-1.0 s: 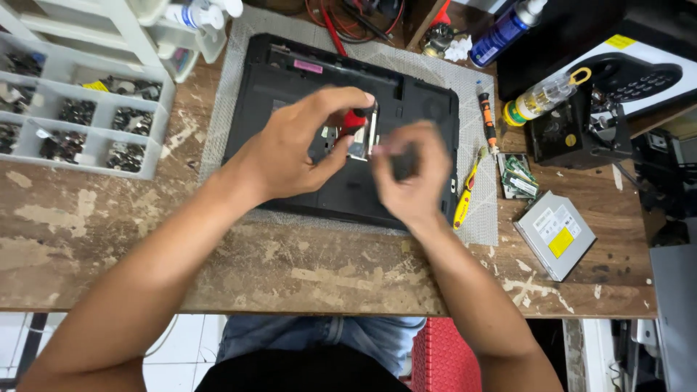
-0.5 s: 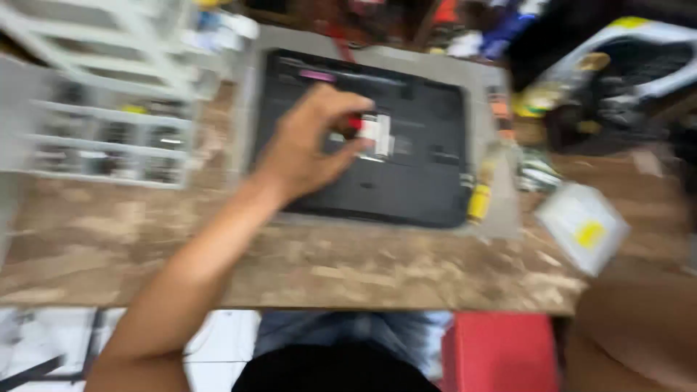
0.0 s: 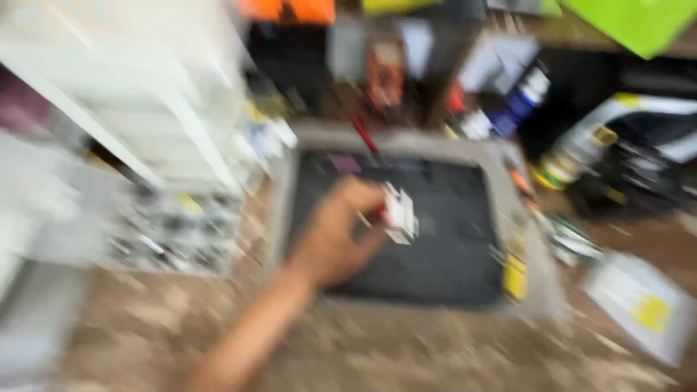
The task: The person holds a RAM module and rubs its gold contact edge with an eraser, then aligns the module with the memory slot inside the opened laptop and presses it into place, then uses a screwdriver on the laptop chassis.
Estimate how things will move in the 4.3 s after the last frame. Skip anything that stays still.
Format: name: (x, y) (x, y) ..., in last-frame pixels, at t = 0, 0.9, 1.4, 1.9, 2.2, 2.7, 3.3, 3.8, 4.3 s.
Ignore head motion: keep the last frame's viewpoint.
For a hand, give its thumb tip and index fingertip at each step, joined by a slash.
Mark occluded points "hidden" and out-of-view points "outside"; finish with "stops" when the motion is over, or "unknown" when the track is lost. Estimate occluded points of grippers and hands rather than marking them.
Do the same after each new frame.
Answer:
red-handled screwdriver: (379, 211) (380, 209) (382, 205) (387, 215) (385, 210) (388, 220) (390, 212) (387, 208) (394, 208)
left hand: (379, 211)/(378, 189) (392, 221)/(393, 190) (395, 221)/(395, 188) (375, 222)/(395, 204) (371, 219)/(390, 196) (401, 237)/(393, 207) (391, 226)/(400, 200) (387, 225)/(392, 197) (389, 222)/(392, 198)
right hand: (569, 223)/(589, 205) (475, 177)/(494, 174) unknown

